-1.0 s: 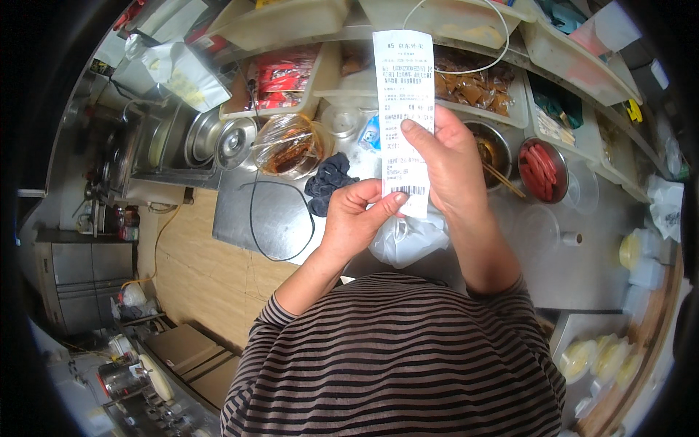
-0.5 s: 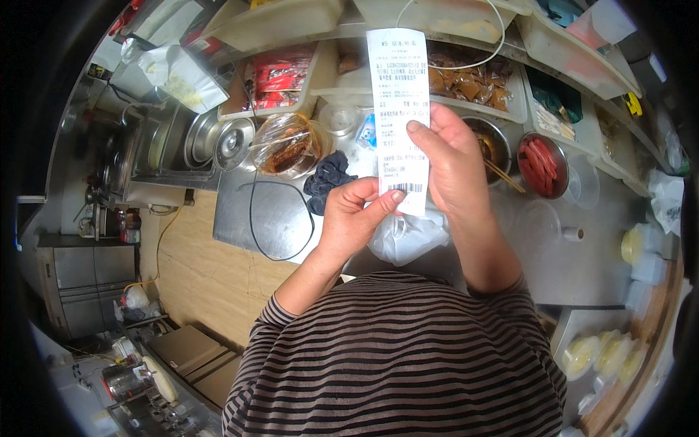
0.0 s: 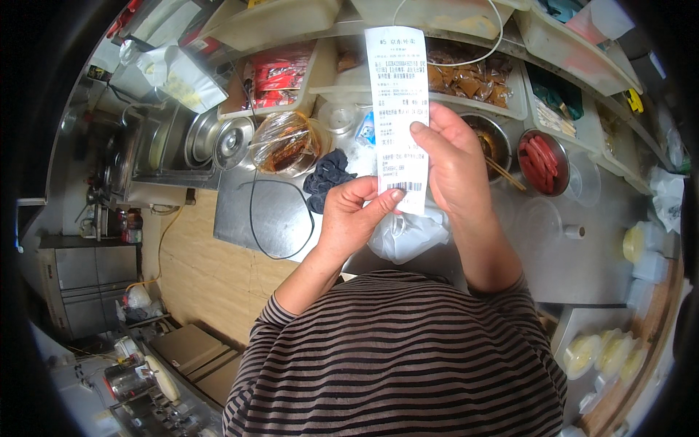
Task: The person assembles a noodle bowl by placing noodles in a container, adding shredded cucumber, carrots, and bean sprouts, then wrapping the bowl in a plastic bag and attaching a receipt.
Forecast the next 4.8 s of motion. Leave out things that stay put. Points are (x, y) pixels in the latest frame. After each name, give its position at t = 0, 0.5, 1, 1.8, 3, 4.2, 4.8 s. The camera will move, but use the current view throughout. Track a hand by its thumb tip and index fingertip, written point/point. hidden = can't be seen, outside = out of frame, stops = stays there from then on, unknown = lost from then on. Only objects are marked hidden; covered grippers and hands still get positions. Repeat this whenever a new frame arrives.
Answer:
white paper receipt: (400, 120) (433, 98) (407, 132) (575, 59) (627, 48) (566, 116) (536, 138)
red sticker label: hidden hidden outside outside outside (529, 19) (484, 54)
left hand: (397, 194)/(403, 188) (392, 194)/(396, 189) (371, 202)/(375, 198) (376, 199)/(379, 197) (498, 52)/(495, 36) (573, 13)/(586, 6) (521, 38)/(543, 27)
right hand: (412, 126)/(399, 107) (445, 105)/(435, 92) (416, 136)/(407, 132) (598, 60)/(593, 51) (620, 54)/(614, 42) (577, 141)/(570, 143) (545, 162)/(538, 163)

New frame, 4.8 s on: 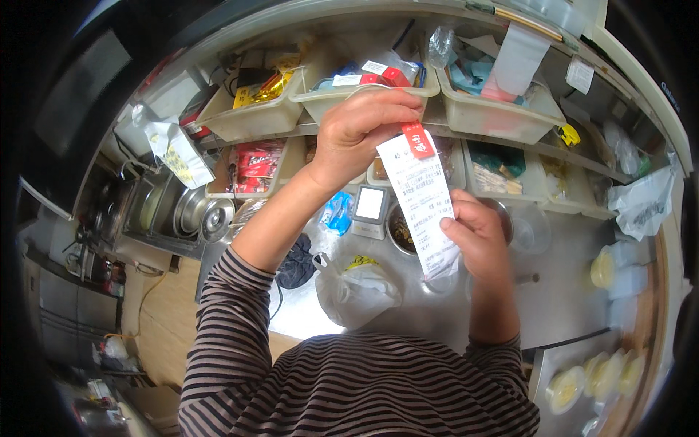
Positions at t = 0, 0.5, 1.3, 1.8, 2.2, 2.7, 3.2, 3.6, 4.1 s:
white paper receipt: (424, 205) (424, 212) (420, 220) (419, 244) (393, 317) (389, 316) (371, 309) (358, 320) (322, 307)
red sticker label: (417, 139) (412, 143) (400, 136) (414, 184) hidden hidden hidden (357, 287) (342, 286)
left hand: (404, 130)/(414, 116) (409, 152)/(423, 135) (402, 165)/(417, 151) (383, 192)/(407, 176) (314, 266)/(316, 262) (344, 287)/(349, 275) (334, 287)/(339, 280) (338, 283)/(336, 277) (326, 284)/(328, 282)
right hand: (441, 222)/(437, 224) (439, 228)/(439, 235) (447, 231)/(435, 219) (422, 217)/(420, 209) (402, 266)/(391, 277) (379, 284)/(367, 290) (363, 285)/(361, 294) (354, 287)/(351, 295) (333, 290)/(334, 301)

